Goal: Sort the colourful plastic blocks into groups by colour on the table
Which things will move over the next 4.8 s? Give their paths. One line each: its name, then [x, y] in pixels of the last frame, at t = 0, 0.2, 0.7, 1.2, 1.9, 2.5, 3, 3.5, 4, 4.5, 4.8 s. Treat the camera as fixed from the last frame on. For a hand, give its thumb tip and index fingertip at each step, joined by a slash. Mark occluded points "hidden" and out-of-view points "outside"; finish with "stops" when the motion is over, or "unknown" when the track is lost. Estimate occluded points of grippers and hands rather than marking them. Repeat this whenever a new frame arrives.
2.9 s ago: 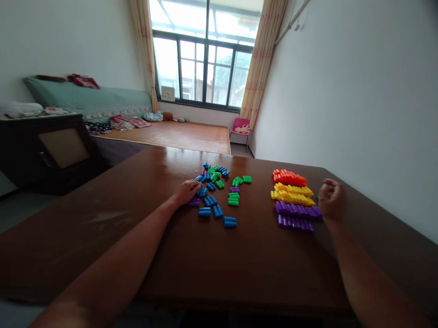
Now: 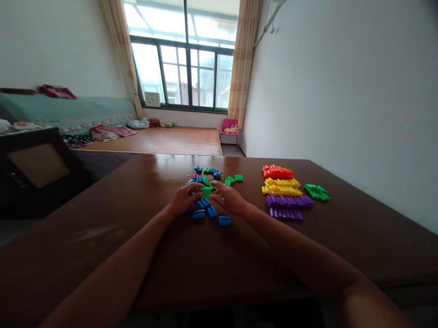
green plastic block: [207, 191] [215, 190] [344, 195] [330, 198] [330, 198] [330, 198] [330, 198] [330, 198] hidden hidden hidden
pair of green plastic blocks: [226, 199] [226, 199] [226, 199] [226, 199] [226, 199] [226, 199] [227, 203] [248, 180] [328, 192] [325, 195] [324, 195]
left hand: [204, 194]/[204, 188] [202, 191]/[203, 186] [194, 183]/[194, 182] [187, 184]/[188, 182] [192, 190]/[195, 190] stops
right hand: [210, 197]/[206, 187] [220, 188]/[218, 184] [349, 198]/[351, 199] [351, 195]/[348, 191] [226, 208]/[224, 202] [230, 198]/[226, 195] [230, 212]/[226, 197] [249, 188]/[251, 175] [323, 193]/[330, 190] [332, 192]/[335, 192] [328, 198]/[330, 196]

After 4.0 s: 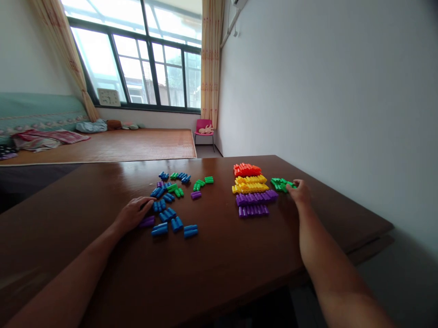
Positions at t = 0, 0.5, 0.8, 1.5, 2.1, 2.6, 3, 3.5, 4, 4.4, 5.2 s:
pair of green plastic blocks: [290, 186] [288, 188] [288, 188] [280, 187] [281, 187] [285, 187] [285, 187] [285, 187] [285, 187] hidden hidden
green plastic block: [172, 189] [172, 189] [172, 189] [172, 189] [172, 189] [172, 189] [172, 189] [172, 189] [172, 190] [257, 165] [295, 181]
right hand: [287, 187]/[292, 184] [293, 185]/[296, 184] [291, 191]/[292, 189] [282, 190]/[277, 186] [281, 192]/[282, 190] [302, 185]/[300, 183] [298, 191]/[296, 184] [208, 190]/[201, 187] [178, 190]/[174, 188] [261, 167]/[262, 165] [297, 182]/[299, 183]

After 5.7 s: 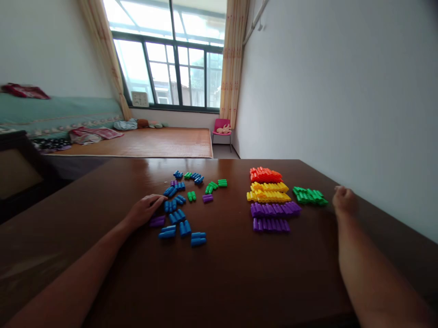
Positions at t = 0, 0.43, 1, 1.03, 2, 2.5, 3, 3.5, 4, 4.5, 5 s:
green plastic block: [213, 185] [213, 185] [219, 184] [221, 184] [317, 194] [314, 197] [314, 197] hidden hidden hidden hidden
green plastic block: [222, 183] [222, 183] [222, 183] [222, 183] [222, 183] [222, 183] [221, 184] [256, 169] [313, 186] [311, 194] [311, 194]

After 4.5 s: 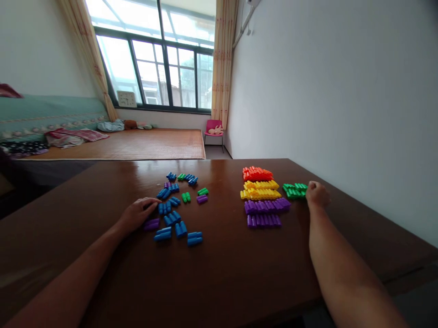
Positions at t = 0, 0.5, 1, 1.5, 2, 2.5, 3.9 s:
green plastic block: [186, 198] [186, 198] [188, 200] [294, 180] [302, 189] [305, 192] [305, 192]
blue plastic block: [195, 239] [195, 239] [195, 239] [195, 239] [195, 239] [195, 239] [296, 243]
right hand: [313, 183]/[312, 183] [216, 194]/[211, 190] [191, 199]/[185, 199] [295, 178]/[296, 178] [303, 188]/[306, 189] [216, 213]/[211, 207] [298, 249]/[290, 236]

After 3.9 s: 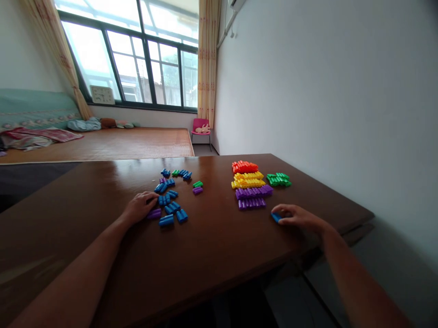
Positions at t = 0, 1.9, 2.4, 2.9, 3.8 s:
green plastic block: [198, 185] [198, 185] [205, 190] stops
purple plastic block: [198, 191] [198, 191] [201, 197] [206, 203] [206, 203]
blue plastic block: [276, 217] [280, 191] stops
blue plastic block: hidden [186, 178] [195, 192] [198, 199] [252, 176]
green plastic block: [176, 172] hidden hidden [188, 189] [188, 189]

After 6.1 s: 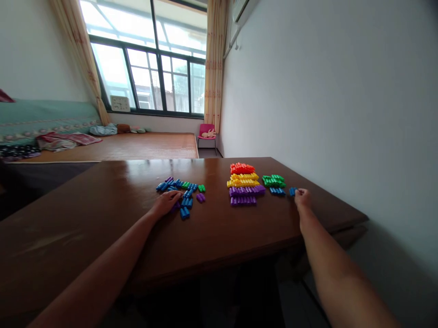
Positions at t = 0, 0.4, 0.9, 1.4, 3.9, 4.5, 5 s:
blue plastic block: [185, 212] [185, 212] [182, 204] hidden [294, 196] stops
blue plastic block: hidden hidden hidden hidden [173, 193] [187, 194] [242, 178]
left hand: [181, 194]/[182, 195] [180, 191]/[182, 195] [189, 208]/[191, 195] [190, 196]/[190, 192] [173, 199]/[170, 190] [184, 202]/[189, 181] [180, 188]/[182, 182]

